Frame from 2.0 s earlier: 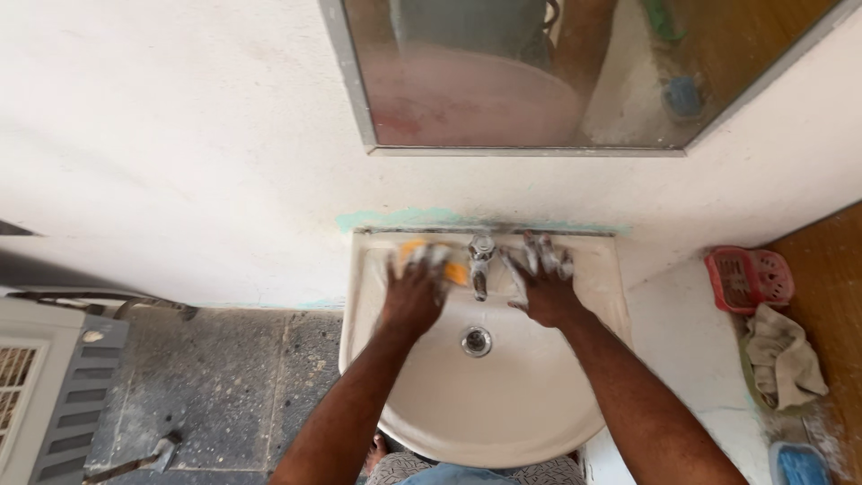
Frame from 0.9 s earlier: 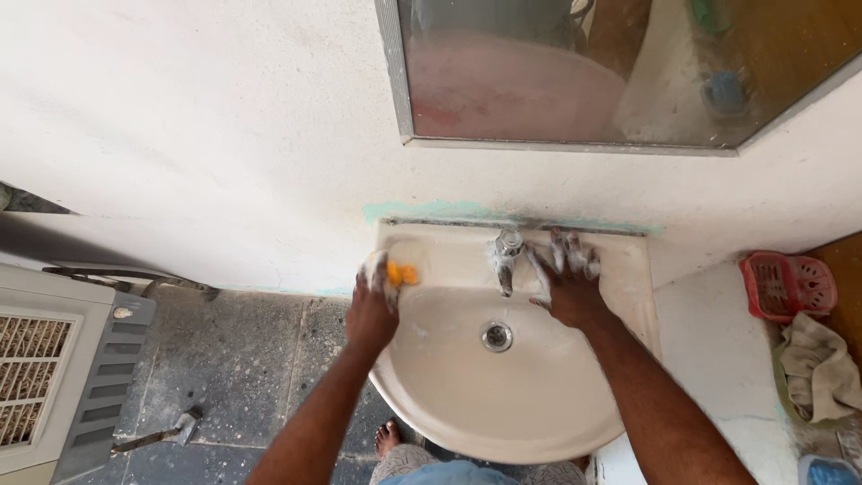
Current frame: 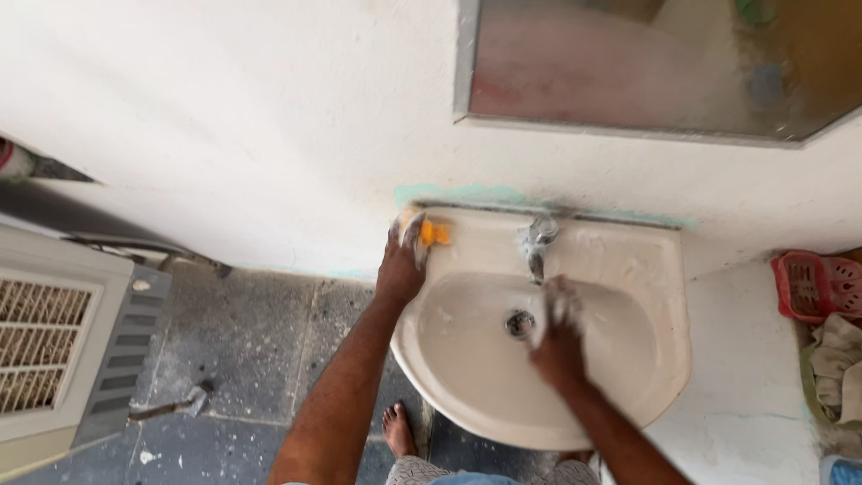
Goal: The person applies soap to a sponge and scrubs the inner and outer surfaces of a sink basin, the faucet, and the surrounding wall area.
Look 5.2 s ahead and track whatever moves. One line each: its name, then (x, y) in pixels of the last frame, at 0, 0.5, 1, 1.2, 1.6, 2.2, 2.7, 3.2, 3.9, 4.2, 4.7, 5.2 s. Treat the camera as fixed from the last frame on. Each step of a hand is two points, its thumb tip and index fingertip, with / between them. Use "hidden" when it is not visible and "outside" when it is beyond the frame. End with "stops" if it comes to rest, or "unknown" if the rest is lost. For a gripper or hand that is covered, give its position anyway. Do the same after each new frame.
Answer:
orange soapy scrubbing sponge: (430, 232) (410, 239) (400, 311) (402, 269) (436, 325) (542, 372) (540, 386) (495, 364) (570, 261) (555, 271) (551, 265) (545, 274)
left hand: (429, 247)/(419, 213) (420, 270)/(411, 229) (409, 333)/(389, 299) (413, 300)/(400, 284) (460, 386)/(453, 351) (449, 367)/(438, 346) (447, 346)/(440, 323) (439, 328)/(428, 305) (441, 316)/(455, 277) (447, 299)/(463, 257) (506, 297)/(509, 241) (550, 219)/(551, 228)
right hand: (525, 327)/(552, 285) (423, 278)/(421, 233) (409, 356)/(403, 302) (416, 303)/(410, 261) (456, 376)/(460, 323) (561, 385)/(530, 357) (565, 379)/(544, 342) (501, 374)/(483, 351) (582, 278)/(592, 255) (567, 272)/(577, 250) (542, 287)/(552, 255) (548, 288)/(550, 263)

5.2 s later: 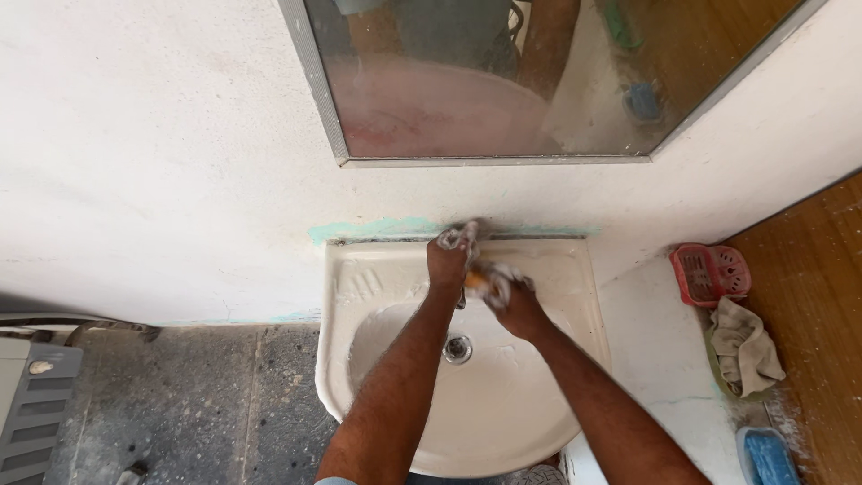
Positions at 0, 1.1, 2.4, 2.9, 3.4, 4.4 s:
orange soapy scrubbing sponge: (480, 282) (465, 284) (472, 297) (461, 280) (465, 244) (470, 251)
left hand: (474, 229)/(476, 238) (453, 293)/(443, 263) (453, 271)/(450, 257) (443, 287)/(448, 264) (457, 296)/(441, 265) (462, 295)/(448, 257)
right hand: (484, 295)/(483, 270) (469, 282)/(472, 275) (470, 288)/(477, 277) (462, 288)/(472, 275) (468, 252)/(474, 233) (467, 250)/(469, 241)

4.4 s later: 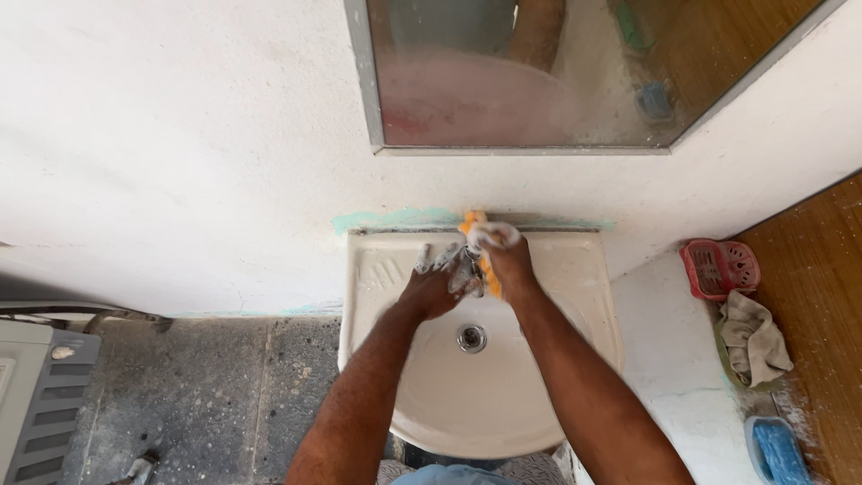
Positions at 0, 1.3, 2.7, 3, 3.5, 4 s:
orange soapy scrubbing sponge: (481, 242) (478, 232) (531, 256) (509, 257) (501, 252) (512, 258)
right hand: (478, 241)/(480, 233) (477, 236)/(482, 228) (519, 276)/(532, 251) (521, 270)/(518, 250) (504, 246)/(509, 231) (512, 282)/(522, 248)

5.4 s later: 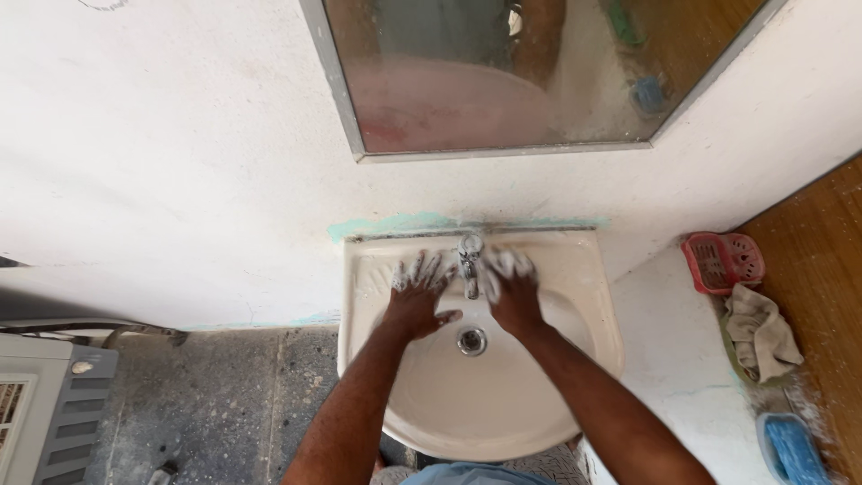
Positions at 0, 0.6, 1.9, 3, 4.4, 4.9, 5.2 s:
orange soapy scrubbing sponge: (506, 267) (531, 264) (501, 257) (554, 254) (630, 297) (595, 292) (542, 339)
left hand: (462, 318)/(455, 266) (459, 322)/(453, 267) (457, 330)/(447, 264) (558, 296)/(535, 262) (646, 353)/(617, 297) (597, 334)/(564, 339) (550, 395)/(512, 384)
right hand: (486, 284)/(484, 260) (513, 298)/(521, 252) (495, 295)/(489, 256) (551, 287)/(555, 249) (610, 339)/(627, 296) (592, 333)/(588, 300) (538, 388)/(538, 349)

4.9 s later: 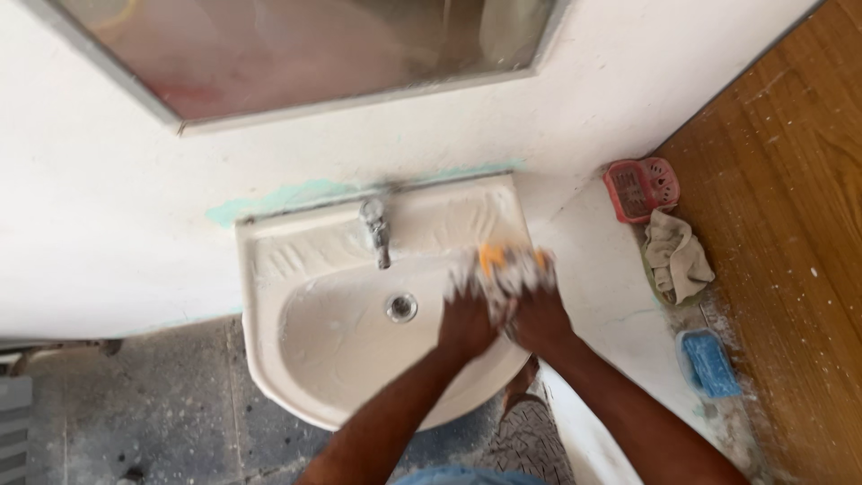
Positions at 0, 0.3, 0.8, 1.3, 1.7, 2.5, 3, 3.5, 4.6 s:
orange soapy scrubbing sponge: (504, 260) (462, 314) (440, 297) (415, 310) (406, 311) (410, 310) (411, 297) (419, 320) (369, 297)
left hand: (510, 302)/(484, 310) (469, 371)/(438, 364) (425, 386)/(412, 341) (364, 380)/(350, 348) (379, 368)/(371, 325) (376, 368)/(369, 331) (351, 371)/(336, 357) (343, 363)/(338, 356) (304, 334)/(311, 290)
right hand: (505, 302)/(497, 268) (461, 364)/(461, 323) (440, 329)/(436, 297) (419, 346)/(404, 318) (418, 341)/(409, 315) (421, 320)/(419, 299) (425, 303)/(414, 286) (405, 348)/(389, 330) (389, 286)/(398, 283)

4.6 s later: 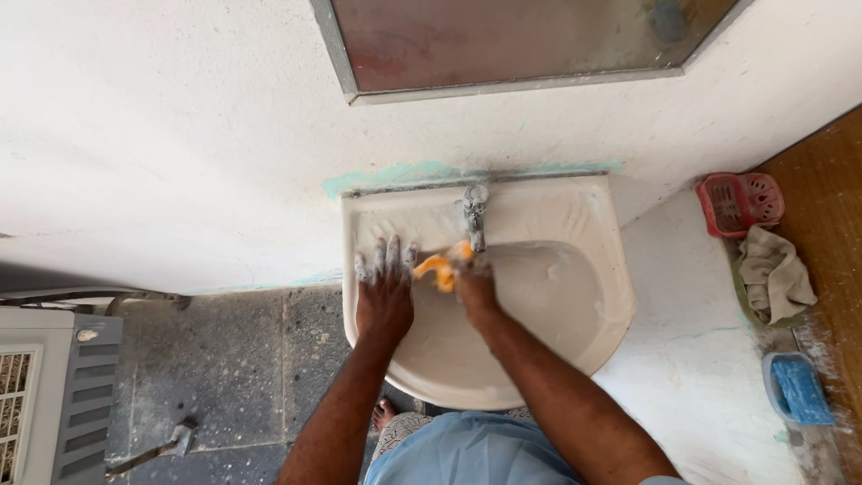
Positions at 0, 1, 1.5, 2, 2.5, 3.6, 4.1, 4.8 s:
orange soapy scrubbing sponge: (446, 267) (475, 265) (431, 203) (426, 229) (366, 202) (358, 231) (354, 253) (387, 329)
left hand: (400, 288)/(410, 247) (451, 311)/(439, 281) (451, 221)/(442, 186) (431, 253)/(432, 236) (375, 232)/(365, 210) (366, 263)/(349, 254) (378, 294)/(360, 280) (433, 373)/(423, 335)
right hand: (468, 258)/(474, 257) (478, 272)/(481, 259) (497, 272)/(495, 247) (494, 264)/(501, 211) (497, 270)/(497, 213) (388, 273)/(383, 236) (370, 280)/(359, 256) (419, 353)/(412, 334)

